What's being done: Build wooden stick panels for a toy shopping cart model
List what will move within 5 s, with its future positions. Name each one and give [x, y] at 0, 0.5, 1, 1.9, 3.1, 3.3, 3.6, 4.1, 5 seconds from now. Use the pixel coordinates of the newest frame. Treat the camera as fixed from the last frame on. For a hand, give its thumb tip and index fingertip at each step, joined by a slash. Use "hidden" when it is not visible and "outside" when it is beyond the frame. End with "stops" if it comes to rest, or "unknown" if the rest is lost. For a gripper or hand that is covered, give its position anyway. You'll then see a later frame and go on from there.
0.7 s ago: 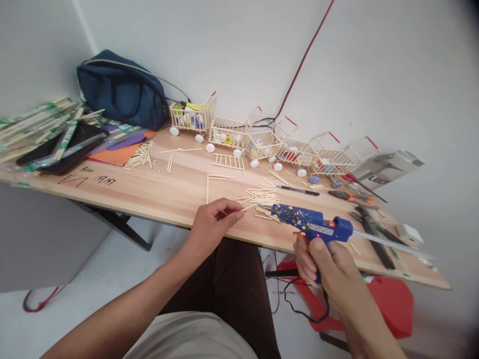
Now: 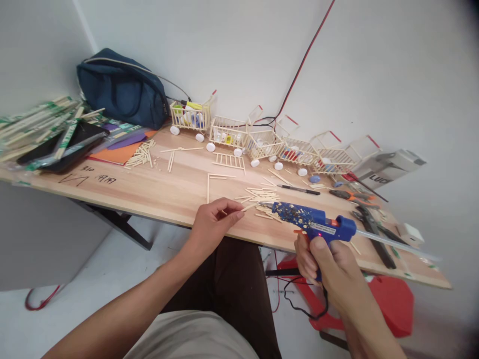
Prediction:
blue hot glue gun: [315, 221] [316, 222] [315, 222] [317, 225] [330, 226] [342, 222] [345, 213] [351, 223] [351, 226]
thin wooden stick: [247, 208] [247, 208] [247, 208] [246, 209] [242, 202] [240, 202] [240, 201] [243, 202] [240, 193]
left hand: [245, 213]/[243, 212] [246, 214]/[244, 213] [243, 214]/[244, 214] [239, 213]/[243, 213] [242, 207]/[241, 210] [243, 205]/[243, 210] [242, 204]/[242, 207] [245, 205]/[244, 204] [247, 194]/[247, 195]
right hand: [308, 237]/[311, 269] [309, 240]/[313, 271] [308, 237]/[312, 269] [311, 241]/[317, 271] [315, 239]/[311, 258] [320, 236]/[314, 241] [339, 223]/[344, 219] [348, 228]/[354, 228] [246, 214]/[244, 216]

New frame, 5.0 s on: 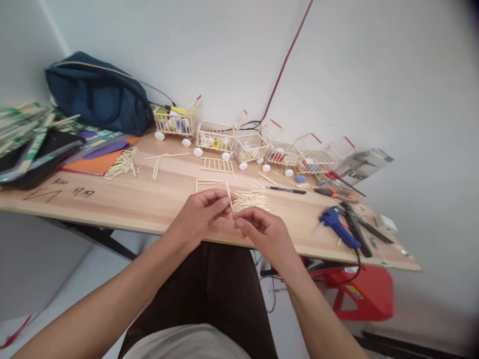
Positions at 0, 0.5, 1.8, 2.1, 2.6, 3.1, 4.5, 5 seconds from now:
L-shaped wooden stick frame: [202, 182] [202, 182] [199, 192] [199, 193] [200, 193] [199, 186] [199, 191] [199, 192]
left hand: [237, 200]/[237, 201] [228, 194]/[229, 196] [204, 182]/[208, 183] [207, 183]/[208, 184] [206, 181]/[207, 184] [203, 172]/[206, 175] [205, 178]/[210, 183] [205, 178]/[209, 183]
right hand: [237, 221]/[235, 222] [230, 209]/[232, 212] [225, 199]/[229, 206] [226, 199]/[229, 205] stops

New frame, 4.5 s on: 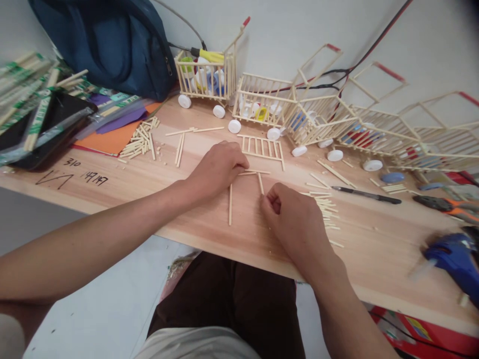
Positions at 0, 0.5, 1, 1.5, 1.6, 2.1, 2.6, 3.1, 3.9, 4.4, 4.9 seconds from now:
left hand: [240, 166]/[247, 173] [240, 166]/[245, 173] [242, 169]/[244, 174] [241, 160]/[246, 167] [238, 157]/[246, 162] [244, 169]/[246, 172] [243, 168]/[244, 174] [246, 169]/[247, 175] [245, 166]/[246, 174] stops

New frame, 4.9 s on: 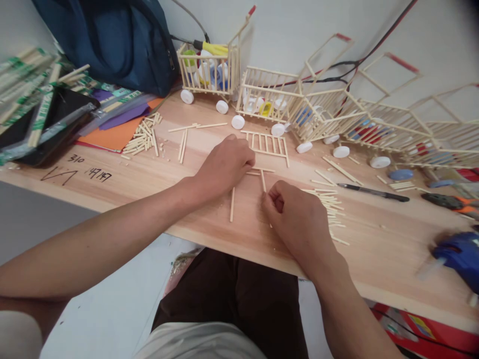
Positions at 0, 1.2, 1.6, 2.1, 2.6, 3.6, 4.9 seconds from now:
left hand: [246, 162]/[248, 170] [246, 163]/[248, 171] [246, 163]/[248, 171] [243, 153]/[252, 161] [246, 160]/[250, 166] [243, 163]/[250, 172] [242, 166]/[250, 174]
right hand: [269, 197]/[273, 205] [268, 196]/[270, 205] [267, 195]/[271, 205] [267, 194]/[270, 204] [267, 194]/[270, 204] [267, 191]/[268, 201] [265, 190]/[263, 194]

